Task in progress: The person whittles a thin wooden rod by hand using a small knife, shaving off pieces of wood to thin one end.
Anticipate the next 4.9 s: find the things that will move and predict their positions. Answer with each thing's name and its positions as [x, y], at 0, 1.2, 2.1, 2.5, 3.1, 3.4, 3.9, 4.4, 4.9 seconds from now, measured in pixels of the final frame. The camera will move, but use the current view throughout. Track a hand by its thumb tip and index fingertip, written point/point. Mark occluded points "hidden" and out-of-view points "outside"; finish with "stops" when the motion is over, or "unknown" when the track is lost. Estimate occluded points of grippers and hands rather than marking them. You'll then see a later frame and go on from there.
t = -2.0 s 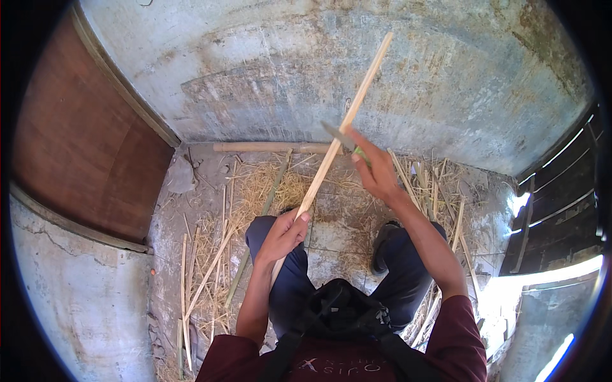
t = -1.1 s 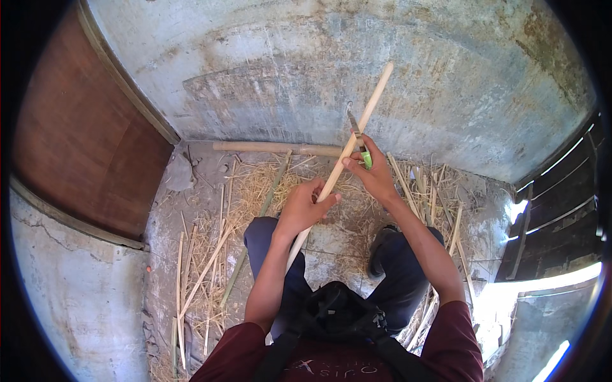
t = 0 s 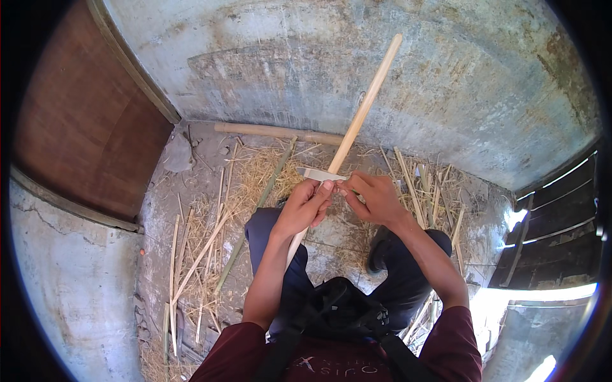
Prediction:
long pale wooden rod: [343, 151] [341, 148] [343, 157] [345, 157] [344, 155] [346, 159] [347, 159] [349, 171] [336, 181]
small knife with green handle: [337, 179] [338, 163] [349, 148] [353, 141] [348, 159] [356, 143] [358, 147] [376, 130] [365, 144]
left hand: [328, 179]/[334, 195] [326, 177]/[327, 199] [331, 181]/[329, 200] [335, 184]/[333, 199] [335, 185]/[334, 199] [336, 188]/[335, 201] [337, 189]/[334, 204] [334, 204]/[331, 216] [318, 219]/[315, 234]
right hand: [345, 192]/[345, 187] [348, 180]/[345, 174] [357, 165]/[356, 159] [361, 157]/[361, 151] [359, 166]/[361, 164] [364, 161]/[363, 156] [370, 155]/[371, 153] [381, 145]/[380, 143] [373, 161]/[372, 157]

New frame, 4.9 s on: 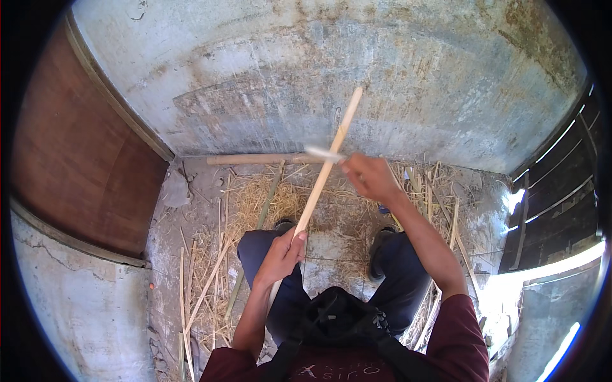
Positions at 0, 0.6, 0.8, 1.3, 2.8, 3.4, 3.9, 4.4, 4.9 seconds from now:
long pale wooden rod: [315, 195] [317, 203] [317, 204] [324, 206] [320, 181] [318, 181] [322, 180] [319, 174] [313, 181]
small knife with green handle: [337, 157] [362, 133] [354, 142] [377, 129] [327, 173] [321, 175] [341, 151] [322, 180] [320, 174]
left hand: [303, 232]/[303, 246] [304, 241]/[303, 253] [307, 243]/[306, 253] [307, 251]/[299, 256] [319, 190]/[322, 192] [315, 188]/[319, 194] [317, 189]/[320, 198] [313, 187]/[319, 197] [311, 186]/[317, 198]
right hand: [347, 171]/[345, 167] [367, 141]/[373, 132] [357, 151]/[363, 137] [357, 144]/[370, 129] [336, 182]/[331, 173] [332, 186]/[326, 179] [348, 163]/[343, 156] [334, 191]/[328, 184] [332, 184]/[328, 179]

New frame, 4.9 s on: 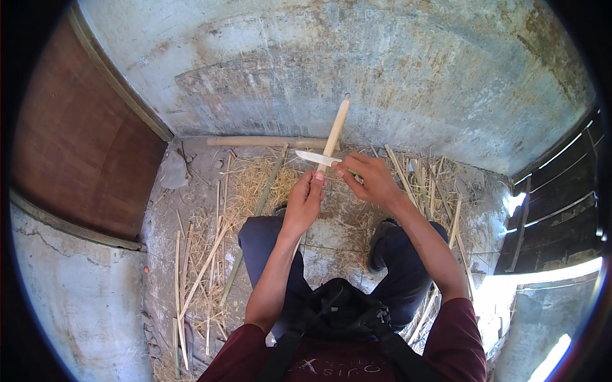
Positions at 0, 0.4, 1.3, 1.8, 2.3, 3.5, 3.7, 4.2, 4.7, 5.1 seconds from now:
long pale wooden rod: [322, 168] [328, 161] [330, 170] [330, 170] stops
small knife with green handle: [330, 161] [330, 169] [339, 157] [340, 153] [348, 140] [360, 138] [345, 150] [353, 139] stops
left hand: [320, 174]/[324, 186] [322, 175]/[325, 189] [327, 179]/[329, 192] stops
right hand: [342, 173]/[339, 167] [343, 177]/[338, 172] [352, 166]/[348, 160] [354, 161]/[350, 156] [355, 153]/[352, 147] [368, 149]/[366, 146] [359, 157]/[357, 153] [361, 150]/[358, 144] stops

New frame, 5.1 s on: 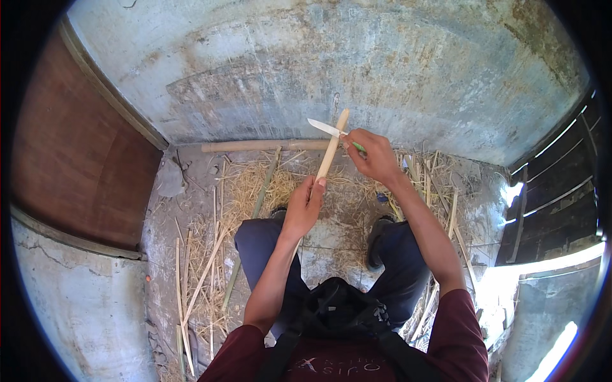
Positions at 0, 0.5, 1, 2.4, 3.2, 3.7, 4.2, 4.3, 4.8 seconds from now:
long pale wooden rod: [323, 170] [324, 170] [324, 171] [330, 172] [327, 178] [329, 181] [319, 174] [319, 174] [321, 188]
small knife with green handle: [339, 134] [339, 133] [341, 132] [359, 133] [365, 134] [373, 133] [368, 132] stops
left hand: [320, 182]/[321, 195] [321, 181]/[321, 195] [321, 183]/[321, 195] [327, 184]/[326, 197] [331, 188]/[333, 192] [327, 204]/[325, 196] [315, 196]/[316, 199] [315, 194]/[317, 199] [323, 205]/[323, 201]
right hand: [348, 145]/[344, 140] [348, 145]/[346, 140] [348, 146]/[346, 141] [364, 138]/[365, 133] [355, 133]/[341, 134] [352, 135]/[355, 139] [351, 138]/[346, 134] [353, 137]/[346, 132] [344, 141]/[342, 134]

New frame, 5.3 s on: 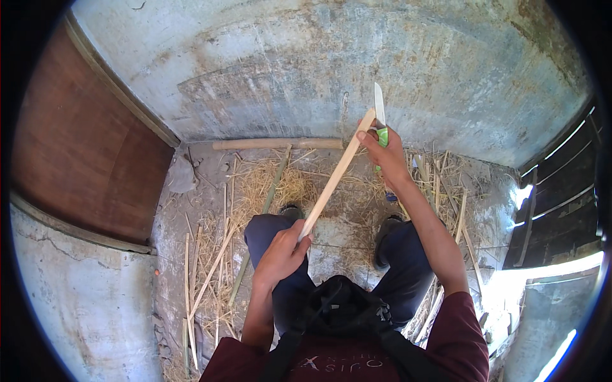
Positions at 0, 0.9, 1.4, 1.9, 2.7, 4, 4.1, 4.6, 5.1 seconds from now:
long pale wooden rod: [328, 191] [320, 180] [324, 188] [317, 188] [306, 178] stops
small knife with green handle: [382, 127] [349, 145] [357, 139] [360, 134] [294, 214] stops
left hand: [310, 237]/[313, 223] [317, 217]/[307, 190] [316, 246]/[297, 218] [304, 236]/[303, 234] [296, 221]/[301, 223] [295, 220]/[299, 227] stops
right hand: [359, 134]/[360, 122] [331, 168]/[341, 138] [334, 164]/[344, 137] [353, 149]/[361, 130] [309, 224]/[302, 215] stops

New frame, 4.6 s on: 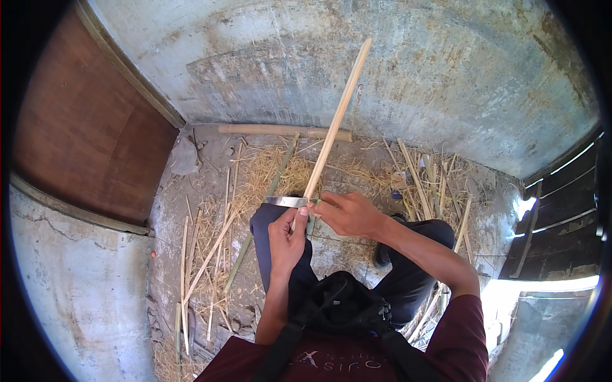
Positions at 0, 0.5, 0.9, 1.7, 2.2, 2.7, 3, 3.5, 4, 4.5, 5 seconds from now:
long pale wooden rod: [319, 165] [318, 167] [319, 165] [319, 165] [318, 165] [318, 168] [319, 167] [315, 170] [317, 170] [316, 170] [306, 175]
small knife with green handle: [302, 202] [300, 205] [301, 204] [302, 201] [302, 199] [303, 199] [304, 198] [301, 202] [303, 197] [303, 196] [349, 136]
left hand: [302, 208]/[308, 218] [302, 211]/[306, 222] [304, 209]/[307, 213] [303, 206]/[304, 223] [302, 208]/[304, 223] [303, 208]/[304, 221] [303, 208]/[304, 223] [303, 209]/[305, 216] [304, 208]/[303, 219] [303, 207]/[304, 216] [298, 210]/[297, 228]
right hand: [318, 217]/[315, 209] [316, 219]/[311, 210] [316, 217]/[313, 209] [322, 213]/[312, 207] [320, 211]/[314, 204] [324, 210]/[311, 201] [327, 209]/[313, 201] [320, 213]/[313, 206] [321, 208]/[314, 201] [322, 207]/[314, 199] [359, 149]/[357, 144]

